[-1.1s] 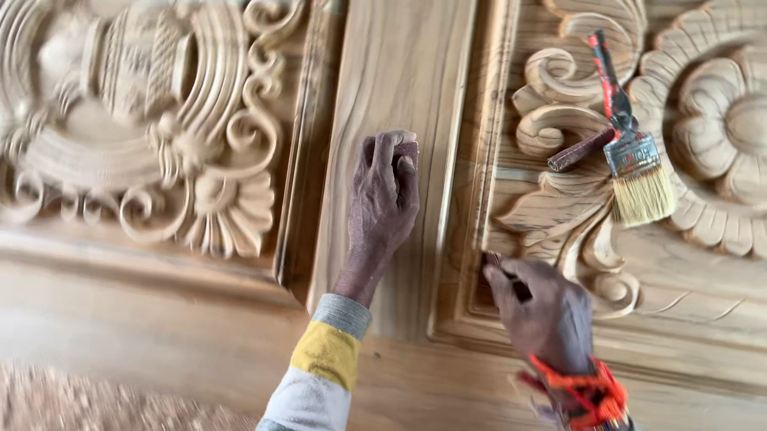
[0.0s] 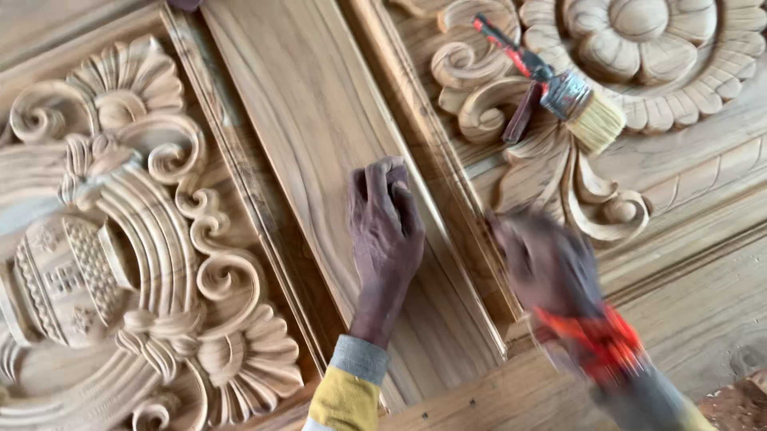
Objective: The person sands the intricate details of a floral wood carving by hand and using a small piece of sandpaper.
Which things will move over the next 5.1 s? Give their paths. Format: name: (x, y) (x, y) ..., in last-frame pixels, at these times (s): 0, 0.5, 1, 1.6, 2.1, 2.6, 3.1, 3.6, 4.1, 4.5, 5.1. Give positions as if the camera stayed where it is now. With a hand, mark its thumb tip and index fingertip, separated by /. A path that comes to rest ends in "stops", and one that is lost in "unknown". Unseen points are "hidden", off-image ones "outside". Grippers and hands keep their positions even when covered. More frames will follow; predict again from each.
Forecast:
small folded piece of dark sandpaper: (489, 220) (491, 232) (499, 228) (500, 239) (500, 236) (507, 266) (506, 245) (508, 220) (520, 234) (513, 220) (525, 221)
left hand: (397, 185)/(395, 166) (391, 185)/(393, 167) (395, 189)/(392, 169) (399, 190)/(394, 172) (403, 195)/(393, 172) (402, 188)/(380, 159) (406, 187)/(395, 164) (409, 189)/(378, 158) (403, 187)/(388, 160) stops
right hand: (514, 235)/(507, 234) (518, 271)/(505, 233) (517, 254)/(513, 228) (517, 247)/(514, 240) (517, 251)/(502, 234) (512, 261)/(512, 246) (520, 250)/(521, 245) (528, 233)/(540, 240) (526, 239)/(534, 245) (519, 229)/(527, 231) (530, 232)/(548, 239)

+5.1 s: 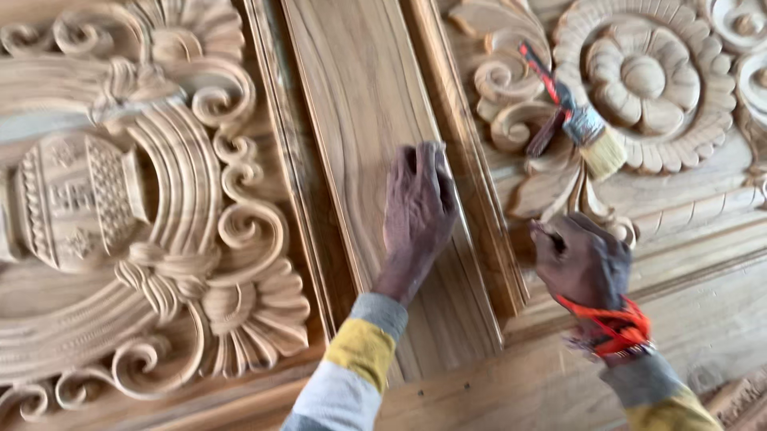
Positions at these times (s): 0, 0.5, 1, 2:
small folded piece of dark sandpaper: (533, 226) (551, 264) (529, 244) (599, 249)
right hand: (537, 236)/(550, 245) (576, 258)/(574, 257) (541, 254)/(530, 246) (623, 256)/(606, 245)

